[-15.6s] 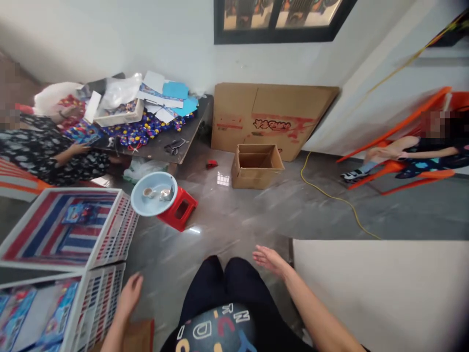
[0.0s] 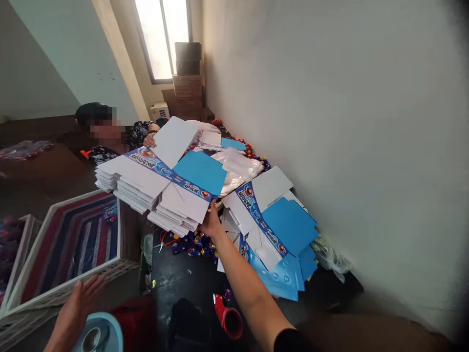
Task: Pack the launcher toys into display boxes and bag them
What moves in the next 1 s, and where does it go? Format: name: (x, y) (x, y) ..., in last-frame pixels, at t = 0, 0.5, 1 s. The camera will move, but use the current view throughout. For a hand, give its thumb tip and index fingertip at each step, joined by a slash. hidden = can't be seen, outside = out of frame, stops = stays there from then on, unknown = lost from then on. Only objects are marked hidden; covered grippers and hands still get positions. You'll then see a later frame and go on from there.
stack of flat blue and white display boxes: (164, 176) (164, 170) (199, 190)
right hand: (209, 200)/(194, 207) (202, 202)/(195, 205) (229, 217)/(226, 216)

